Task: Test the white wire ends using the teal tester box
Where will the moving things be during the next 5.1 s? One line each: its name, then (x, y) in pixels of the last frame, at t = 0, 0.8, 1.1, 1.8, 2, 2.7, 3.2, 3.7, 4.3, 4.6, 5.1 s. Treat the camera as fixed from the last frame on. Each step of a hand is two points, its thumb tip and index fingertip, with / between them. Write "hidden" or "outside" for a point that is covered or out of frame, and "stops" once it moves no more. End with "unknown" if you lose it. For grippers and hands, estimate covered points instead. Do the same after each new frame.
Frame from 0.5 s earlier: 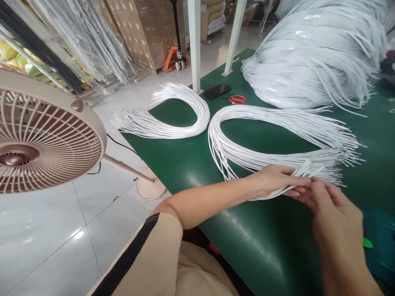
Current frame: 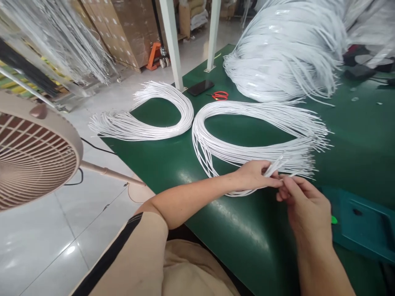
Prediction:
small bunch of white wires: (244, 191) (242, 194) (237, 197) (246, 200) (246, 200) (245, 200) (249, 202) (242, 194) (245, 200) stops
single white wire: hidden hidden (265, 196) (277, 200) (276, 200) (277, 198) (280, 202) (276, 202) (272, 202) (270, 199) (271, 198)
left hand: (285, 185)/(276, 179) (286, 187)/(279, 182) (283, 188)/(275, 183) (289, 191)/(275, 185) (288, 191)/(275, 184) (283, 190)/(273, 183) (288, 193)/(276, 185) (288, 191)/(295, 182) (285, 194)/(290, 182) (287, 192)/(286, 180) (287, 192)/(289, 179)
right hand: (281, 177)/(284, 178) (288, 178)/(284, 179) (293, 183)/(286, 183) (299, 185)/(292, 186) (300, 186)/(292, 187) (296, 186)/(296, 194) (300, 188)/(294, 184) (296, 189)/(296, 195) (294, 185)/(285, 191) (291, 188)/(281, 191) (304, 183)/(284, 183)

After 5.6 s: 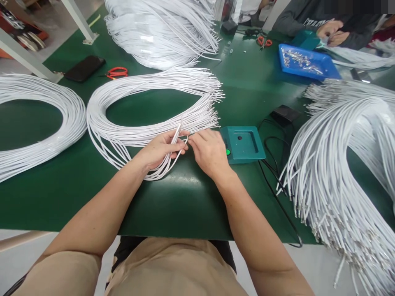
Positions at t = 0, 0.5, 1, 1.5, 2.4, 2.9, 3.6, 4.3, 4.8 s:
single white wire: (175, 159) (177, 160) (179, 161) (176, 159) (180, 189) (188, 188) stops
left hand: (187, 145)/(188, 134) (189, 146)/(189, 136) (190, 148)/(190, 138) (186, 143)/(184, 134) (186, 149)/(185, 137) (189, 145)/(185, 142) (191, 149)/(182, 145) (191, 152)/(181, 146) (191, 149)/(193, 134)
right hand: (193, 139)/(192, 142) (207, 143)/(203, 140) (215, 134)/(217, 123) (192, 147)/(190, 145) (177, 174)/(181, 185) (190, 140)/(192, 145) (194, 138)/(192, 142) (196, 133)/(192, 146) (192, 139)/(190, 144)

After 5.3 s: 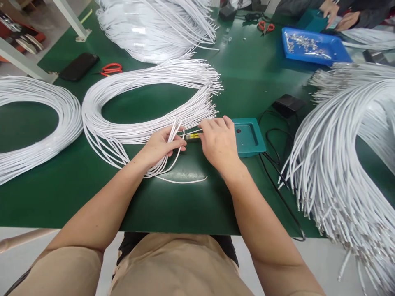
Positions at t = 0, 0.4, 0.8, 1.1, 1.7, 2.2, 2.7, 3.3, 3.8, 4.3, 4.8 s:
single white wire: (177, 157) (178, 158) (178, 159) (177, 157) (166, 178) (184, 180) stops
single white wire: hidden hidden hidden hidden hidden (177, 141) (178, 139) (180, 142) (174, 152) stops
left hand: (187, 143)/(185, 130) (187, 144)/(186, 132) (188, 146)/(188, 133) (186, 144)/(184, 131) (180, 139)/(179, 131) (182, 146)/(177, 136) (182, 145)/(170, 140) (186, 141)/(176, 141) (188, 145)/(176, 140) (188, 146)/(175, 141) (186, 140)/(188, 127)
right hand: (203, 131)/(199, 131) (208, 136)/(202, 138) (209, 130)/(208, 128) (216, 125)/(218, 115) (169, 173)/(172, 176) (181, 137)/(182, 137) (193, 129)/(193, 136) (188, 134)/(189, 140) (187, 135)/(193, 144) (190, 126)/(185, 139) (187, 132)/(185, 136)

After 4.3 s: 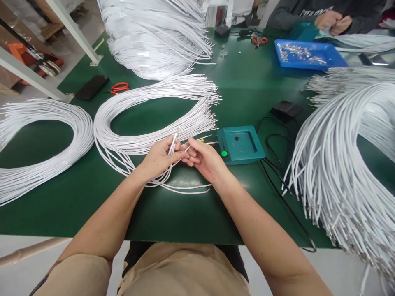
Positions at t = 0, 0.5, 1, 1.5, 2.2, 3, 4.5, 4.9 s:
single white wire: (177, 162) (174, 163) (175, 164) (175, 164) (176, 165) (176, 161) (184, 177) (184, 177)
left hand: (188, 155)/(177, 151) (186, 150)/(188, 137) (187, 154)/(188, 142) (187, 153)/(186, 142) (188, 150)/(186, 141) (185, 149)/(183, 138) (184, 154)/(176, 149) (185, 153)/(176, 150)
right hand: (189, 137)/(185, 149) (187, 143)/(185, 146) (190, 147)/(188, 150) (189, 146)/(186, 153) (206, 143)/(201, 145) (204, 138)/(204, 133) (183, 147)/(182, 150) (186, 143)/(185, 144)

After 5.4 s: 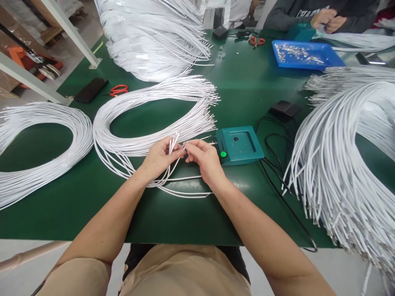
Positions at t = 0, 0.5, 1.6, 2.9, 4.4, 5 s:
single white wire: (177, 163) (178, 162) (179, 163) (176, 162) (177, 165) (171, 185)
left hand: (185, 151)/(179, 151) (186, 152)/(179, 151) (187, 152)/(175, 153) (185, 150)/(187, 140) (184, 151)/(183, 142) (180, 148)/(183, 144)
right hand: (186, 145)/(186, 147) (187, 145)/(189, 150) (190, 138)/(196, 156) (189, 145)/(186, 153) (213, 136)/(214, 124) (173, 177)/(178, 181)

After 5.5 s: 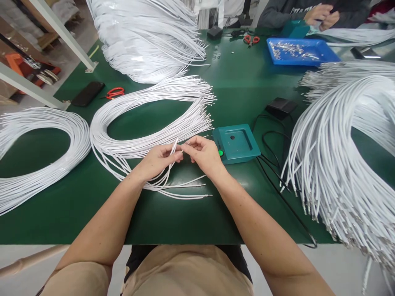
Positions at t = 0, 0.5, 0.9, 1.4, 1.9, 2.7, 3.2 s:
left hand: (184, 155)/(184, 154) (182, 151)/(171, 151) (182, 151)/(171, 151) (182, 150)/(170, 150) (184, 151)/(170, 153) (183, 151)/(187, 143) (182, 151)/(182, 141)
right hand: (181, 145)/(186, 148) (179, 143)/(182, 144) (180, 142)/(184, 143) (183, 144)/(186, 150) (185, 138)/(185, 150) (186, 145)/(187, 150) (186, 146)/(184, 152)

